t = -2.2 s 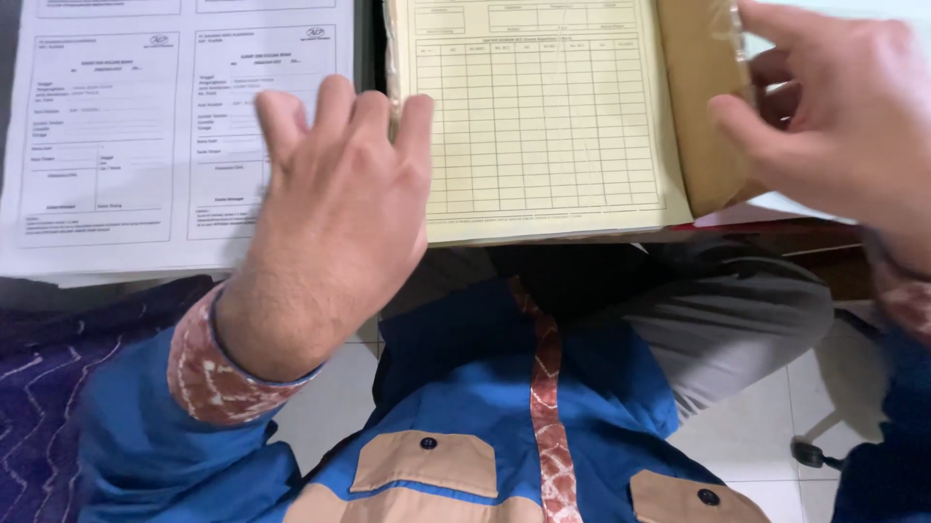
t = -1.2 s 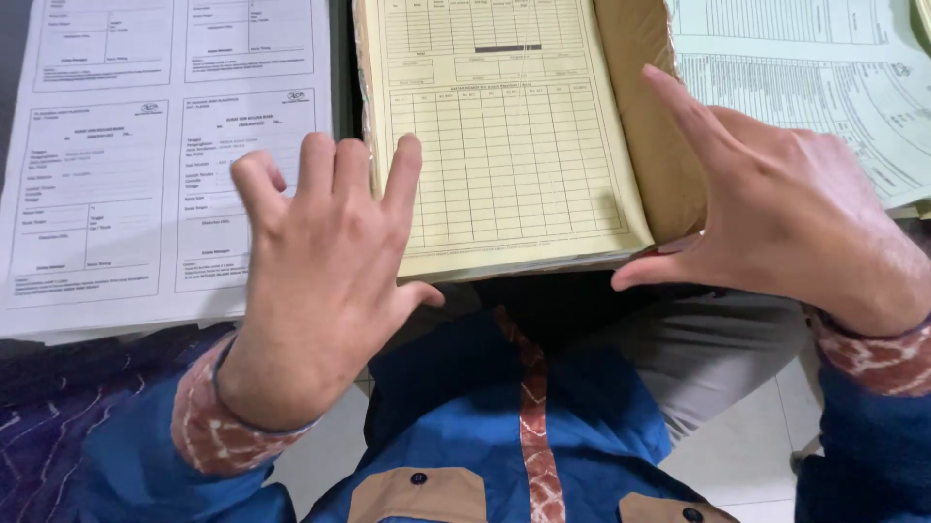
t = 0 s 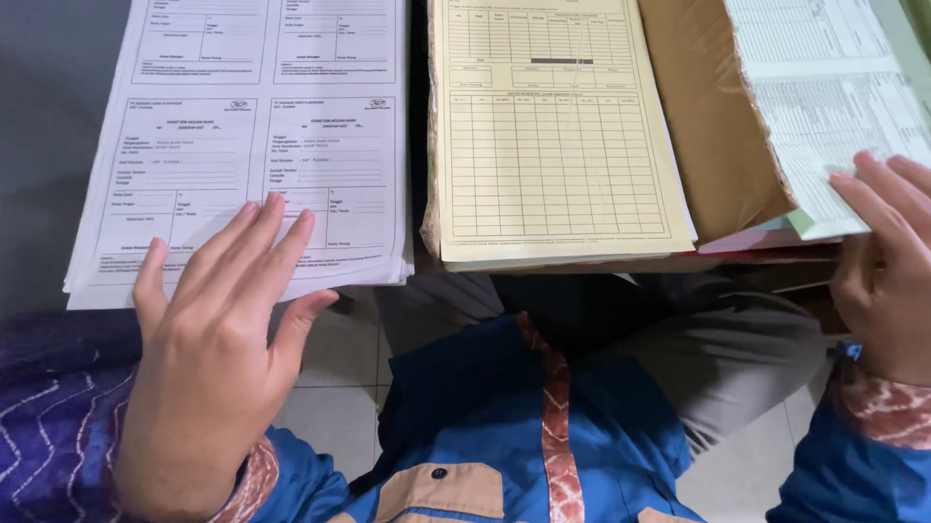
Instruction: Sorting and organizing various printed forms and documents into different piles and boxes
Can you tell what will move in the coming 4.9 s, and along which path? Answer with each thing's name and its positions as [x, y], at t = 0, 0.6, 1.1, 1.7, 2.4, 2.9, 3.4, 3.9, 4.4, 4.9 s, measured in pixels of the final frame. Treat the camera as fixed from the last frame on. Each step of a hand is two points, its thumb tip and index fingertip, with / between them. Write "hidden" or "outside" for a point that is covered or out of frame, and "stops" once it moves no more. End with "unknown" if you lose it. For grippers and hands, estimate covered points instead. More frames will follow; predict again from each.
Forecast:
light green two-part checklist form: [829, 80] [829, 80] [829, 80] [920, 169] [660, 197] [559, 135] [551, 114] [543, 115] stops
white four-panel form: [262, 102] [262, 102] [262, 102] [262, 102] [262, 102] [262, 102] [262, 102] [260, 124] [224, 143] [591, 167]
left hand: [332, 303]/[310, 226] [321, 303]/[313, 236] [522, 381]/[521, 367] [843, 283]/outside [548, 260]/[561, 246] [519, 290]/[552, 274] [519, 306]/[523, 294] [318, 310]/[295, 251] [155, 289]/[130, 280] [534, 334]/[535, 325]
right hand: [874, 222]/[835, 182] [643, 245]/[678, 190] [784, 271]/[829, 202] [917, 347]/[895, 333] [768, 339]/[751, 327] [615, 282]/[615, 264] [634, 240]/[629, 243] [644, 259]/[626, 230] [637, 260]/[623, 221] [641, 327]/[648, 286]

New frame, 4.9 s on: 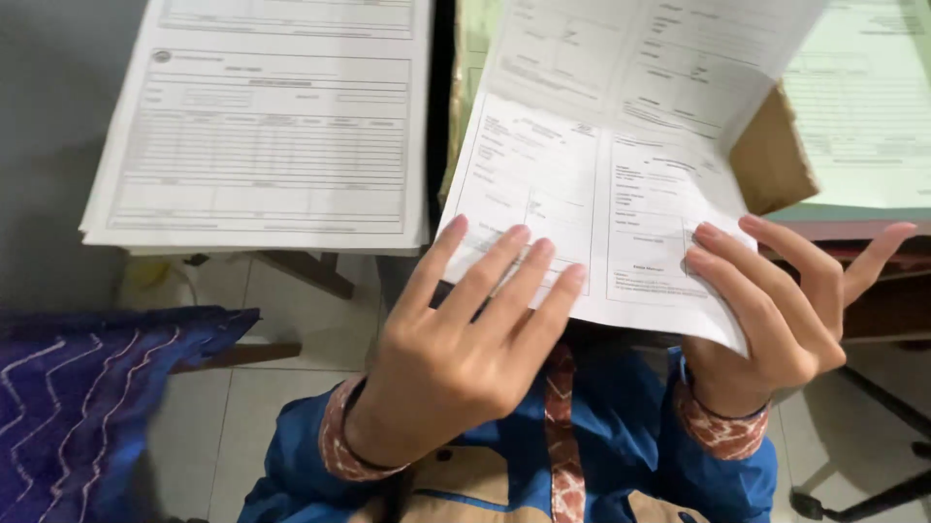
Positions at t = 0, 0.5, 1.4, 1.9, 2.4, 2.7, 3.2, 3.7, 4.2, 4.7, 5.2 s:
white four-panel form: [618, 138] [566, 89] [516, 77] [516, 77] [516, 77] [516, 77] [516, 77] [516, 77] hidden hidden hidden
yellow table form with black bar: outside outside outside outside outside outside [799, 137] [601, 114] [585, 75] [564, 63] [564, 63]
light green two-part table form: [866, 87] [866, 87] [866, 87] [866, 87] [866, 87] [866, 87] [866, 87] [866, 87] [866, 87] [866, 87] outside
left hand: [573, 292]/[574, 283] [549, 242]/[566, 221] [633, 241]/[635, 245] [742, 272]/[750, 273] [756, 270]/[772, 267] [856, 269]/[896, 253] [726, 246]/[735, 239] [602, 336]/[610, 253] [601, 267]/[589, 190] [591, 273]/[584, 194] [673, 270]/[674, 188]
right hand: [676, 289]/[680, 252] [652, 243]/[658, 236] outside outside outside outside [868, 286]/[855, 285] [668, 232]/[652, 224] [803, 212]/[818, 163] [832, 217]/[846, 198] outside

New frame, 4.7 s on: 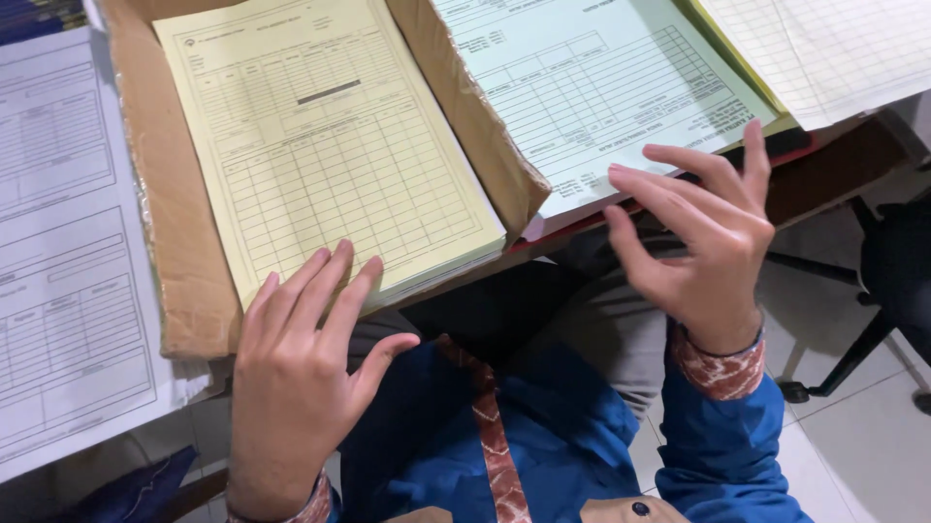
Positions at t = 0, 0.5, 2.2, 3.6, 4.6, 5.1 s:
light green two-part table form: [596, 73] [651, 73] [482, 211] [283, 200] stops
white two-part goods issue form: [65, 240] [65, 240] [65, 240] [65, 240] [65, 240] [98, 271]
left hand: [417, 334]/[375, 263] [469, 316]/[427, 244] [240, 293]/[206, 288] [328, 346]/[213, 276] [162, 481]/outside [28, 515]/outside
right hand: [611, 195]/[609, 178] [732, 156]/[740, 166] [730, 374]/[728, 318] [447, 321]/[477, 149] [496, 248]/[507, 203] [519, 230]/[521, 211]

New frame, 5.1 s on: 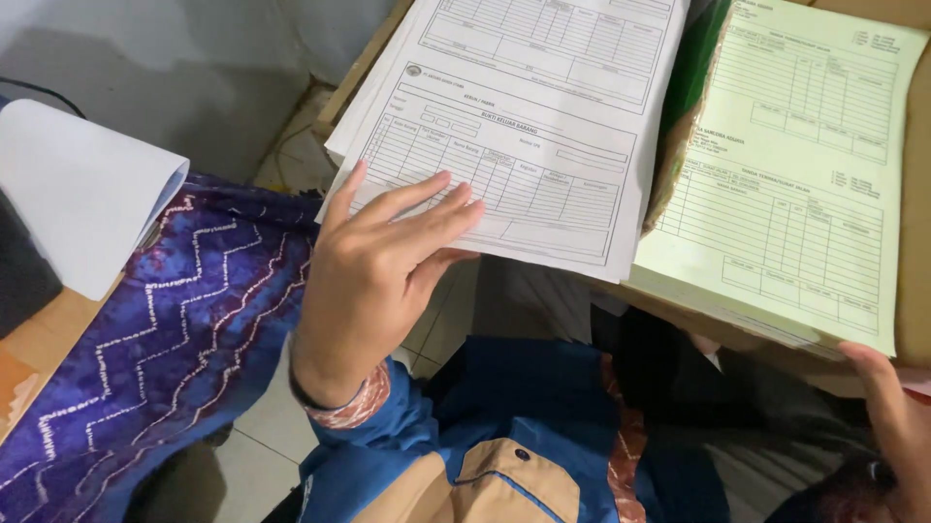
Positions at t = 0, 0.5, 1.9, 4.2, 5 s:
white two-part goods issue form: [516, 109] [670, 135] [794, 189] [669, 194] [669, 194]
left hand: [462, 238]/[478, 215] [661, 263]/[665, 264] [706, 311]/[736, 279] unknown
right hand: [850, 338]/[859, 323] [860, 346]/outside [848, 380]/outside outside [928, 500]/[908, 461]

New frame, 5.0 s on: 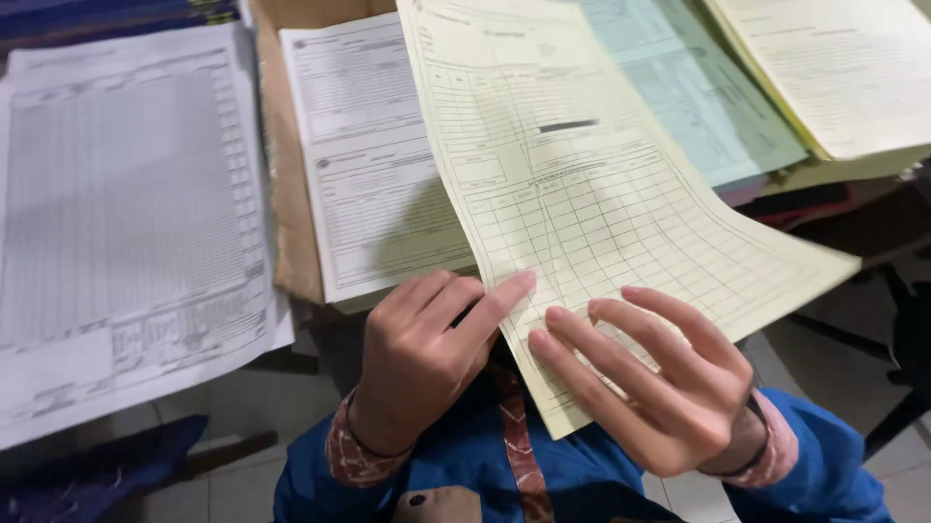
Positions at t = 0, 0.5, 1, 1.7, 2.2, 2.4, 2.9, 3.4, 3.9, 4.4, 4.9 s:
yellow table form with black bar: [582, 189] [438, 180] [438, 140] [484, 115] [484, 115] [484, 115] [484, 115] hidden hidden hidden hidden
light green two-part checklist form: [691, 87] [691, 87] [691, 87] [694, 93] [747, 87] [678, 104] [490, 151] [453, 152] [445, 136] stops
white dense-grid time sheet: [131, 225] [131, 225] [131, 225] [131, 225] [131, 225] [131, 225] [131, 225] [131, 225] [131, 225] [114, 264] [58, 284]
left hand: [485, 285]/[520, 276] [378, 359]/[379, 343] [465, 277]/[469, 247] [460, 257]/[463, 242] [504, 250]/[493, 220] [543, 260]/[526, 219] [491, 279]/[491, 278] [439, 307]/[453, 275] [411, 308]/[390, 286] [207, 344]/[222, 297] [208, 345]/[213, 305]
right hand: [552, 348]/[537, 328] [505, 278]/[496, 270] [530, 276]/[491, 213] [702, 187]/[685, 163] [765, 158]/[782, 162] [731, 193]/[720, 210] [588, 261]/[573, 256] [534, 288]/[527, 261] [545, 243]/[541, 159] [525, 258]/[515, 164] [527, 252]/[514, 161]

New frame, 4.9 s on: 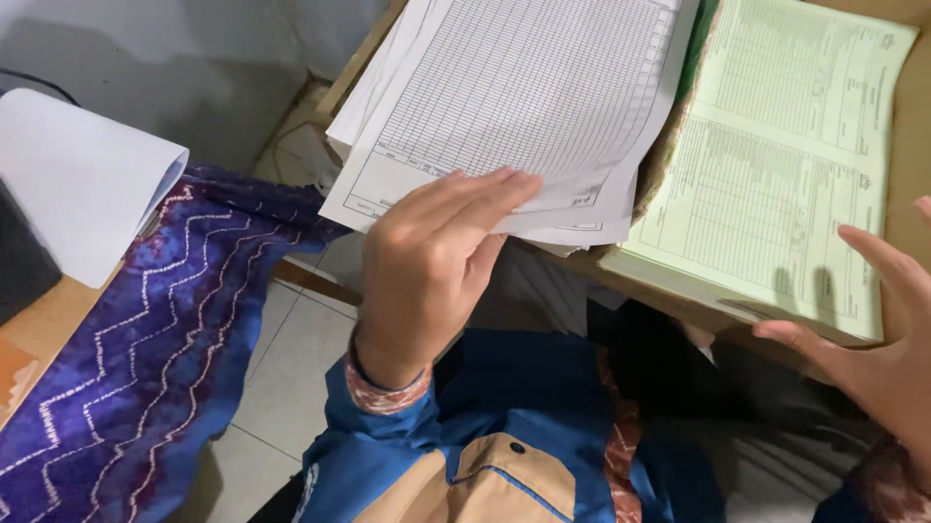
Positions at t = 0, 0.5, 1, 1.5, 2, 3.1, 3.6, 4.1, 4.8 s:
white dense-grid time sheet: [524, 94] [762, 185] [873, 233] [815, 280] [708, 203] [709, 162] [625, 123] stops
left hand: [496, 212]/[536, 185] [639, 268]/[668, 263] [814, 274]/[852, 263] [690, 305]/[828, 283] [696, 340]/[752, 296] [741, 280]/[752, 255] [851, 337]/[855, 322] outside [825, 323]/[837, 311]
right hand: [771, 326]/[847, 233] [916, 179]/[911, 185] outside [828, 402]/[834, 392] [797, 380]/[926, 245] [809, 325]/outside outside outside outside

